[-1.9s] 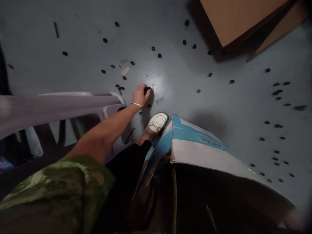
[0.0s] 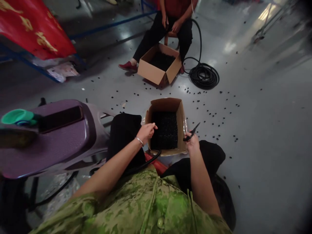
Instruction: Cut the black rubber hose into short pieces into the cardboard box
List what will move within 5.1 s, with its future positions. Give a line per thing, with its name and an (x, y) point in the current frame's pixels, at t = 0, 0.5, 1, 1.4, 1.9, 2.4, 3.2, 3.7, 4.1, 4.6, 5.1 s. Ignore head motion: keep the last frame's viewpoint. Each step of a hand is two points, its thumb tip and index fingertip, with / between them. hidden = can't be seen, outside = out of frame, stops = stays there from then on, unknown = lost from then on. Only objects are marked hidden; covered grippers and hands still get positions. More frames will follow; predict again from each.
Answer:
black-handled scissors: (192, 133) (188, 138) (185, 144) (187, 144) (183, 141) (177, 142) (168, 146) (164, 142) (162, 142) (158, 143) (157, 144)
long black rubber hose: (149, 162) (149, 162) (149, 162) (150, 163) (148, 163) (150, 164) (145, 157) (149, 157) (151, 156) (151, 160) (152, 162)
left hand: (155, 123)/(156, 129) (156, 142)/(156, 135) (153, 142)/(154, 137) (153, 148)/(156, 146) (154, 158)/(158, 148) (150, 165)/(156, 156) (156, 138)/(155, 139) (157, 147)/(157, 145) (154, 145)/(155, 146) (157, 144)/(161, 145) (161, 152)/(161, 147)

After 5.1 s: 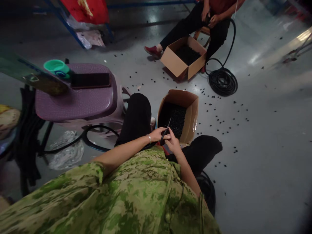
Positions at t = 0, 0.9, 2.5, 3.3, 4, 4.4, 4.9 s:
black-handled scissors: (166, 130) (158, 120) (164, 133) stops
long black rubber hose: (162, 142) (158, 147) hidden (168, 152) stops
left hand: (169, 138)/(169, 133) (163, 124)/(163, 120) (159, 140)/(165, 136) (161, 140)/(165, 137) (163, 137)/(162, 136) stops

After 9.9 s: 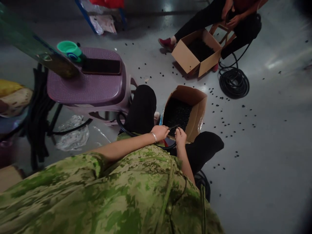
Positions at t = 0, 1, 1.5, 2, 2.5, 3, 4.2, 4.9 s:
black-handled scissors: (172, 129) (166, 125) (168, 126) (169, 127) (169, 128) stops
left hand: (169, 131)/(166, 131) (163, 128)/(165, 126) (165, 129)/(166, 127) (164, 131)/(165, 130) (164, 133)/(165, 132) (163, 135)/(164, 133) stops

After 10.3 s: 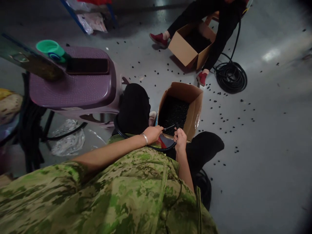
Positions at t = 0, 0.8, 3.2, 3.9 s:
right hand: (178, 128)/(175, 129) (177, 129)/(175, 128) (173, 131)/(172, 129) (168, 133)/(165, 131)

